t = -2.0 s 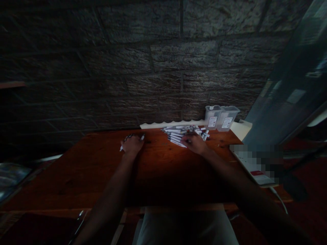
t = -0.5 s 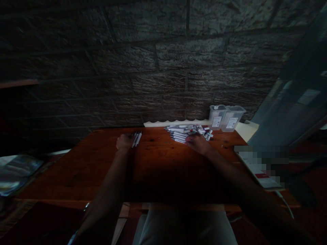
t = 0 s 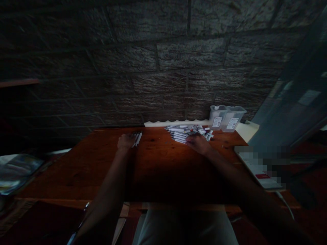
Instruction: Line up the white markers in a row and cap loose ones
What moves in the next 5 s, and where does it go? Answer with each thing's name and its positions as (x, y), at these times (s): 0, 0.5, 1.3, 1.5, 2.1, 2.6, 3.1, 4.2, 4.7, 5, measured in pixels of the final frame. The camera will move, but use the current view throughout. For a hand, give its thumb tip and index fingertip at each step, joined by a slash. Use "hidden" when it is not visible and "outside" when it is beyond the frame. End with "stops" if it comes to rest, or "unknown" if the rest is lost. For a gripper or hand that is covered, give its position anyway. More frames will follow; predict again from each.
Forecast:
white marker: (180, 141) (180, 141) (180, 141) (180, 141) (178, 138) (175, 138) (153, 137) (141, 136) stops
white marker: hidden hidden hidden hidden hidden hidden (180, 139) (180, 139) (176, 140) (174, 145)
left hand: (136, 136)/(134, 136) (141, 136)/(138, 135) (141, 137)/(137, 136) (142, 135)/(137, 135) (171, 140)/(173, 136) (174, 138)/(174, 135) (155, 139)/(155, 133) (143, 135)/(135, 133) (144, 136)/(136, 132) (173, 143)/(176, 140)
right hand: (187, 143)/(186, 143) (187, 143)/(186, 142) (187, 143)/(186, 143) (187, 143)/(186, 143) (184, 140)/(183, 139) (181, 141)/(180, 140) (188, 140)/(187, 139) (188, 143)/(187, 142) (182, 146)/(180, 144) (186, 140)/(183, 140)

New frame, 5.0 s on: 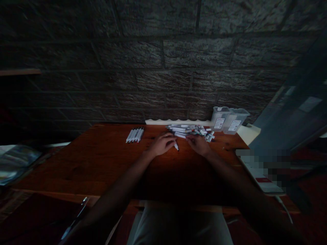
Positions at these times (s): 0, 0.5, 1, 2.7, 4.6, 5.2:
white marker: (175, 144) (157, 142) (143, 135) stops
left hand: (174, 142)/(177, 139) (159, 138)/(160, 137) (145, 133)/(144, 132) (131, 134)/(131, 132) (142, 133)/(135, 130) (146, 134)/(136, 129)
right hand: (187, 139)/(184, 139) (189, 140)/(187, 138) (186, 147)/(185, 146) (193, 142)/(193, 141) (198, 140)/(195, 138) (194, 138)/(193, 137)

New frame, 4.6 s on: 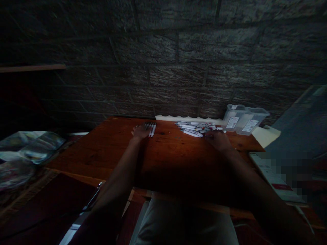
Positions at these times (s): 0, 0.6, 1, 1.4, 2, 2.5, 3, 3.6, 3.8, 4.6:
white marker: (191, 134) (191, 134) (191, 134) (190, 135) (168, 139) (160, 131) (155, 130) (155, 129) (152, 130) (152, 130)
left hand: (152, 127)/(145, 124) (156, 129)/(146, 124) (158, 125)/(155, 123) (171, 133)/(173, 133) (172, 134)/(172, 131) (163, 131)/(158, 127) (157, 129)/(154, 126) (157, 128)/(153, 125) (159, 129)/(147, 120) unknown
right hand: (208, 138)/(205, 136) (204, 136)/(203, 135) (197, 139)/(195, 136) (198, 140)/(197, 139) stops

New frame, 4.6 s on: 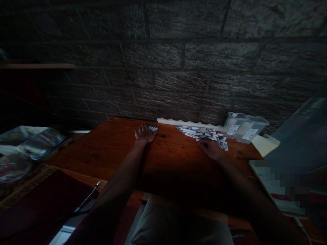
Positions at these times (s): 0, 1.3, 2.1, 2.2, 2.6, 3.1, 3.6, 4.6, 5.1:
white marker: (192, 135) (192, 135) (192, 135) (192, 135) (190, 136) (191, 136) (186, 139) (158, 133) (156, 132)
white marker cap: hidden hidden hidden hidden hidden hidden (215, 136) (200, 139) (200, 139)
right hand: (200, 143)/(197, 143) (200, 143)/(197, 144) (200, 143)/(197, 143) (200, 143)/(197, 141) (198, 142)/(196, 138) (201, 141)/(199, 138) (206, 139)/(203, 137) (199, 144)/(196, 141) (198, 145)/(195, 140)

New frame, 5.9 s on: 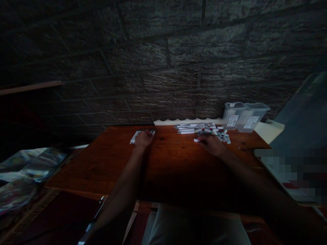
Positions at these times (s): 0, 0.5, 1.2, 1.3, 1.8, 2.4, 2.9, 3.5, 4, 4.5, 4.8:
white marker: hidden hidden hidden hidden hidden hidden (200, 135) (191, 143) (185, 139) (178, 147) (167, 142)
left hand: (153, 135)/(151, 136) (153, 134)/(150, 135) (136, 131)/(136, 135) (136, 132)/(136, 135) (140, 131)/(137, 132) (148, 129)/(147, 128) (149, 129)/(149, 128) (153, 131)/(153, 130) (154, 131)/(154, 130) (175, 146)/(182, 145) (166, 139)/(169, 139)
right hand: (199, 141)/(196, 141) (200, 142)/(196, 141) (215, 130)/(213, 126) (215, 130)/(213, 126) (199, 138)/(197, 134) (204, 135)/(203, 131) (205, 135)/(202, 132) (197, 142)/(193, 136) (195, 143)/(191, 140) (196, 142)/(193, 141) (198, 141)/(195, 140)

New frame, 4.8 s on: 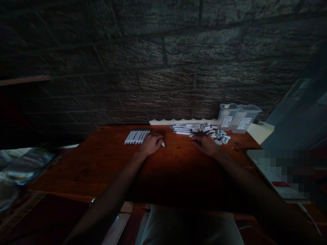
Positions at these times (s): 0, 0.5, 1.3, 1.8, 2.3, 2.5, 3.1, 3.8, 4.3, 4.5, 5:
white marker: (162, 142) (155, 136) (152, 135) stops
white marker: (182, 133) (182, 133) (182, 133) (182, 133) (183, 133) (185, 136) (177, 143) (156, 136) stops
left hand: (161, 139)/(164, 139) (156, 136)/(154, 138) (152, 135)/(149, 136) (150, 135)/(148, 134) (150, 134)/(148, 134) (150, 132)/(148, 132) (174, 147)/(177, 142) (157, 139)/(159, 139) (150, 137)/(149, 134) stops
right hand: (194, 142)/(190, 140) (194, 142)/(191, 140) (194, 142)/(191, 141) (194, 142)/(191, 141) (192, 139)/(191, 132) (191, 139)/(190, 135) (194, 137)/(192, 135) (193, 142)/(190, 140) stops

